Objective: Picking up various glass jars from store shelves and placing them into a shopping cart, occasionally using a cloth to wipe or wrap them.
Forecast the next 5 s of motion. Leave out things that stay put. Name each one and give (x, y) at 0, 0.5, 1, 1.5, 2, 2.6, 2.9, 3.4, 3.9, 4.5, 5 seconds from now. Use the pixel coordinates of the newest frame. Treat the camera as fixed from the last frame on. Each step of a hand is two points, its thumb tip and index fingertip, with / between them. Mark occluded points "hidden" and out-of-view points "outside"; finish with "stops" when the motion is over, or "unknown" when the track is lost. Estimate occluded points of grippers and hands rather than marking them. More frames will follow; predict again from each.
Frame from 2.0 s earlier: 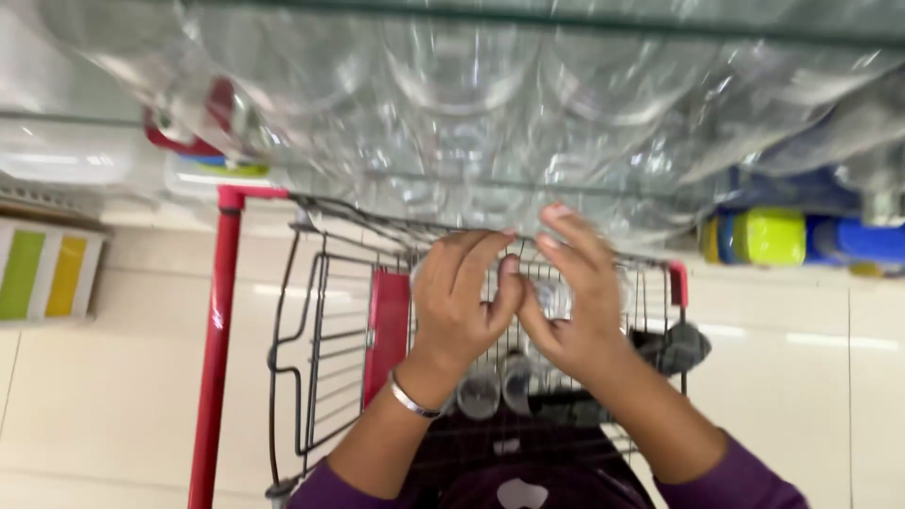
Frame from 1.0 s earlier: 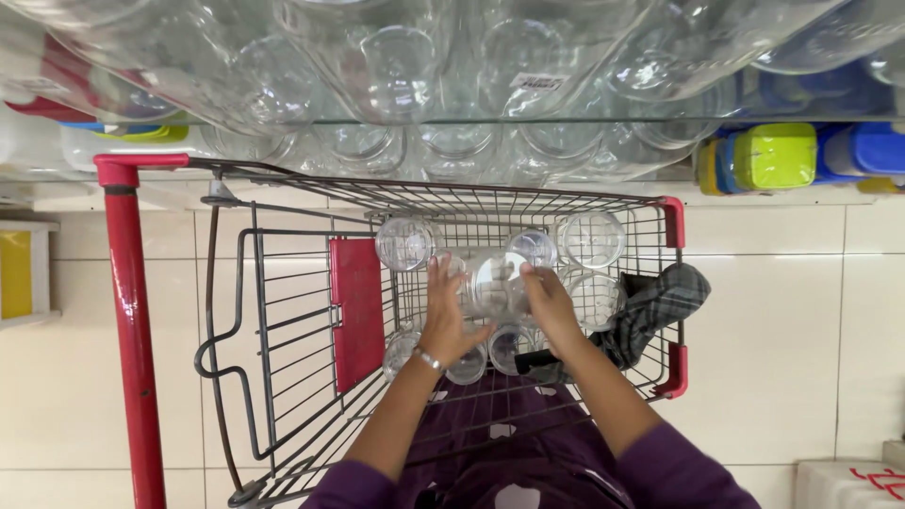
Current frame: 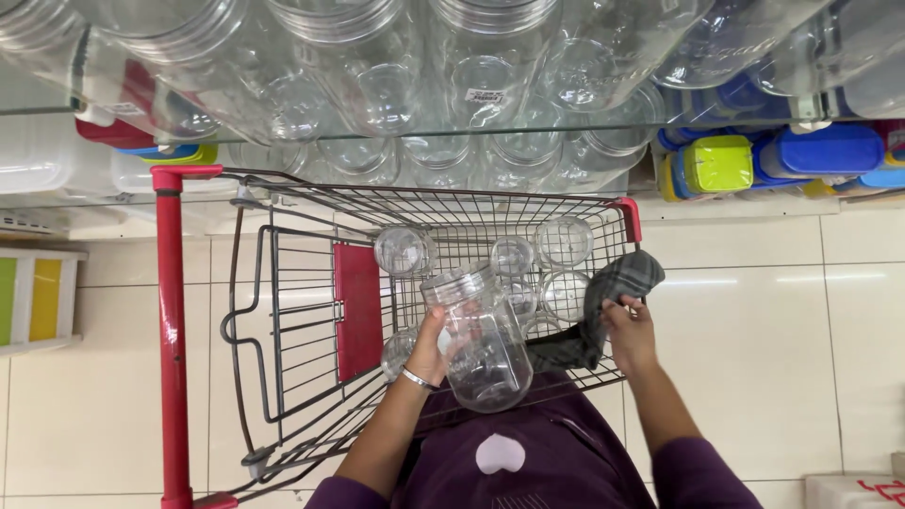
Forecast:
large clear lidded jar: (478, 336) (474, 356) (467, 336) (469, 366) (480, 357) (469, 366) (464, 370) (440, 374) (478, 368) (471, 316) (482, 319)
dark gray plaid cloth: (608, 300) (434, 313) (534, 325) (432, 344) (455, 311) (437, 307) (437, 275) (485, 307) (406, 335) (591, 291) (622, 276)
left hand: (436, 305)/(464, 293) (455, 309)/(459, 290) (444, 311)/(440, 292) (506, 398)/(467, 319) (492, 407)/(455, 320) (403, 321)/(384, 297) (384, 356)/(446, 313) (435, 354)/(387, 289) (504, 463)/(428, 366) (510, 355)/(429, 300) (503, 329)/(428, 284)
right hand: (613, 305)/(625, 298) (471, 366)/(466, 348) (494, 385)/(488, 353) (493, 352)/(451, 322) (480, 295)/(467, 293) (453, 394)/(432, 359) (503, 303)/(471, 273) (479, 386)/(480, 312) (522, 303)/(481, 326) (641, 269)/(631, 265) (626, 285)/(660, 263)

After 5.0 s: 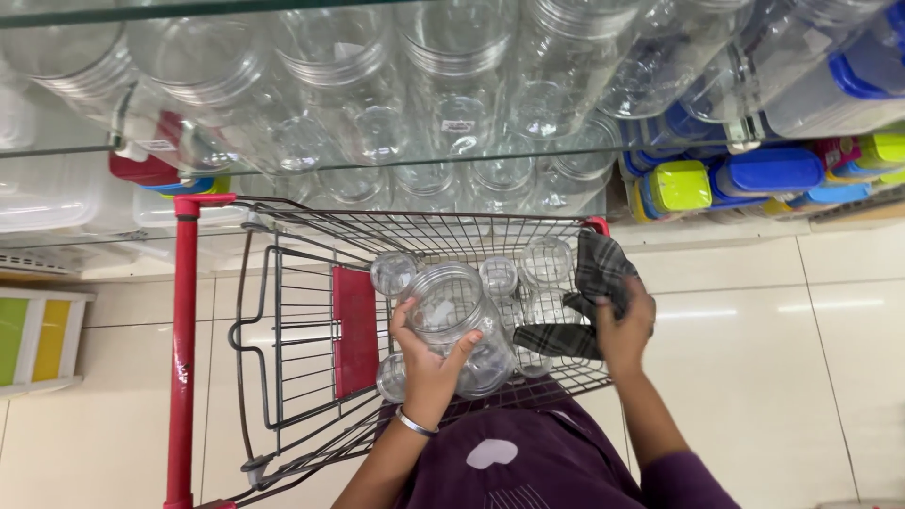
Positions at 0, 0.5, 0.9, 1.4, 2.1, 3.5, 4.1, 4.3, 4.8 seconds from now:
large clear lidded jar: (461, 328) (500, 106) outside outside outside outside outside outside outside
dark gray plaid cloth: (594, 290) (610, 274) stops
left hand: (480, 337)/(410, 298) (499, 219)/(319, 107) outside outside outside outside outside outside outside
right hand: (601, 299)/(629, 278) (487, 233)/(623, 106) outside outside outside outside outside outside outside

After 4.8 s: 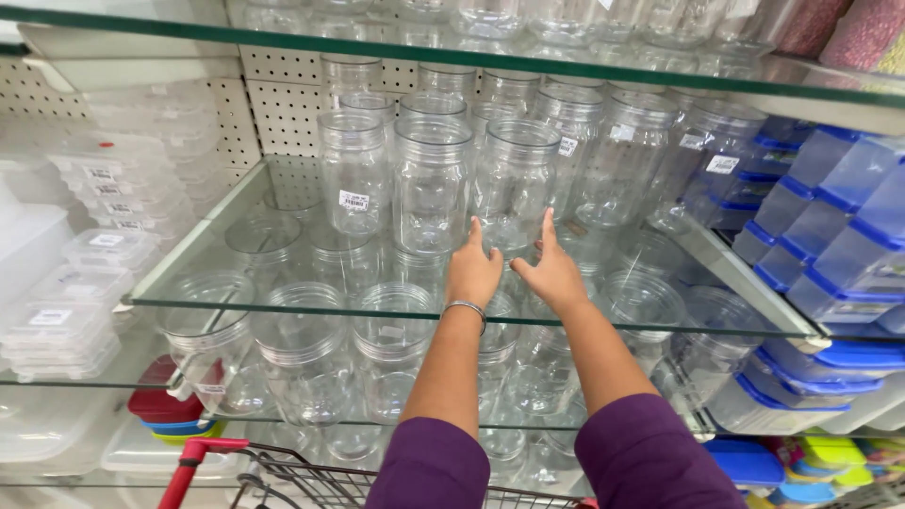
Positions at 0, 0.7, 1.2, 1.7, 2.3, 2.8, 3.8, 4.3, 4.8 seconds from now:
large clear lidded jar: (513, 187) (511, 188) (509, 190) (507, 189) (501, 165) hidden hidden hidden hidden
left hand: (496, 252)/(471, 217) (494, 252)/(472, 219) (490, 250)/(470, 222) (486, 247)/(468, 221) (485, 272)/(469, 244) outside outside outside outside
right hand: (512, 264)/(555, 208) (516, 261)/(554, 209) (515, 258)/(551, 209) (513, 258)/(548, 210) (526, 280)/(540, 242) outside outside outside outside

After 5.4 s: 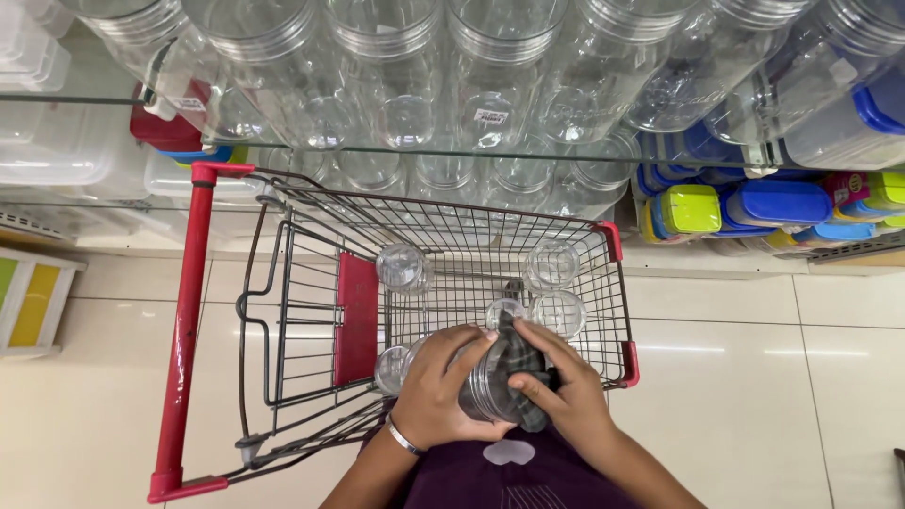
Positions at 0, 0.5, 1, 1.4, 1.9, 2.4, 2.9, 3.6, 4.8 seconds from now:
dark gray plaid cloth: (523, 370) (522, 408) (547, 436) (577, 454) (528, 427) (494, 407) (455, 432) (510, 447) (532, 405)
clear lidded jar with white label: (488, 382) (486, 392) (492, 379) (485, 402) (470, 406) (430, 432) (453, 413) (455, 398) (457, 377)
left hand: (507, 420)/(492, 336) (507, 429)/(485, 342) (515, 415)/(487, 321) (507, 398)/(495, 320) (464, 373)/(470, 322) (412, 369)/(448, 371) (422, 343)/(440, 318) (410, 365)/(409, 301) (431, 344)/(422, 320)
right hand: (507, 381)/(518, 326) (508, 403)/(493, 374) (515, 389)/(500, 362) (525, 388)/(516, 359) (523, 381)/(513, 360) (498, 384)/(488, 362) (465, 378)/(441, 359) (477, 416)/(457, 369) (454, 438)/(427, 394)

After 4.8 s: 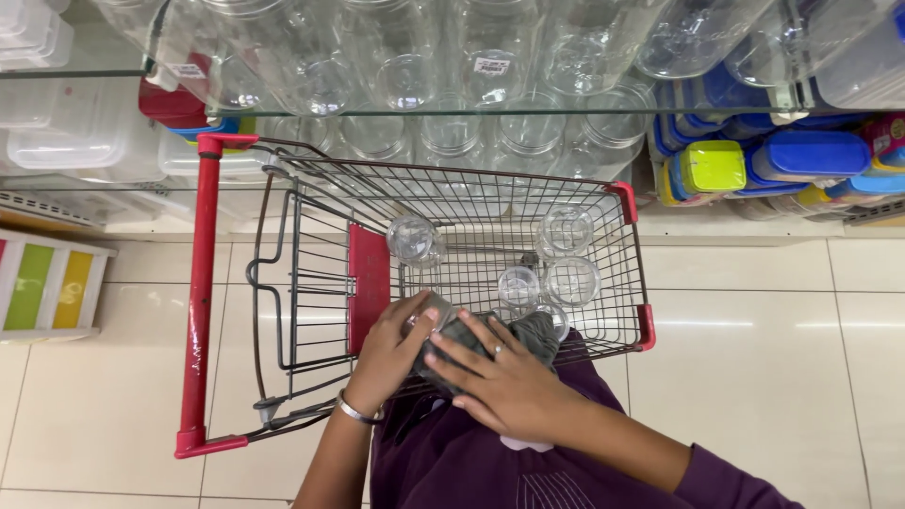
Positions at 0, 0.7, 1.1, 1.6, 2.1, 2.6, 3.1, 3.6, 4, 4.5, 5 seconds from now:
dark gray plaid cloth: (502, 346) (537, 330) (536, 335) (527, 337) (515, 339) (535, 340) (521, 336) (529, 327) (528, 339) (530, 334) (537, 333)
clear lidded jar with white label: (460, 346) (473, 360) (461, 352) (464, 358) (477, 359) (461, 359) (474, 367) (466, 356) (488, 371) (467, 361) (466, 356)
left hand: (432, 314)/(424, 291) (421, 310)/(433, 289) (438, 313)/(437, 292) (430, 302)/(426, 297) (438, 344)/(442, 293) (435, 321)/(435, 286) (411, 333)/(428, 294) (440, 332)/(445, 304) (448, 333)/(449, 306) (417, 316)/(422, 319) (440, 340)/(440, 311)
right hand: (457, 404)/(429, 362) (467, 342)/(458, 306) (460, 378)/(456, 311) (460, 421)/(455, 319) (482, 396)/(466, 304) (460, 414)/(455, 320) (455, 393)/(454, 325) (457, 403)/(462, 312) (487, 317)/(476, 332) (467, 417)/(451, 332) (474, 414)/(467, 329)

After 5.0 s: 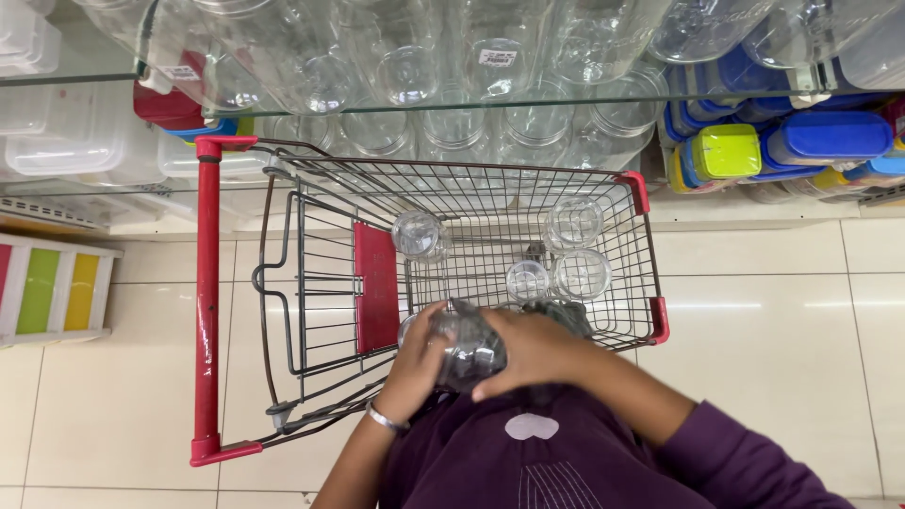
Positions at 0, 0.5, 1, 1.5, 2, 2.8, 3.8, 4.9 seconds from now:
dark gray plaid cloth: (544, 325) (534, 319) (539, 316) (527, 310) (537, 326) (550, 315) (541, 325) (549, 331)
clear lidded jar with white label: (474, 351) (495, 368) (476, 355) (468, 349) (478, 363) (480, 375) (478, 351) (499, 345)
left hand: (447, 335)/(445, 305) (446, 362)/(441, 329) (398, 340)/(423, 322) (404, 335)/(447, 316) (410, 334)/(446, 322) (413, 338)/(453, 327) (415, 330)/(465, 325) (404, 340)/(414, 305)
right hand: (483, 409)/(474, 322) (488, 346)/(499, 330) (543, 320)/(519, 295) (531, 367)/(505, 334) (544, 393)/(520, 379) (576, 370)/(529, 374) (525, 438)/(497, 385) (563, 339)/(545, 299)

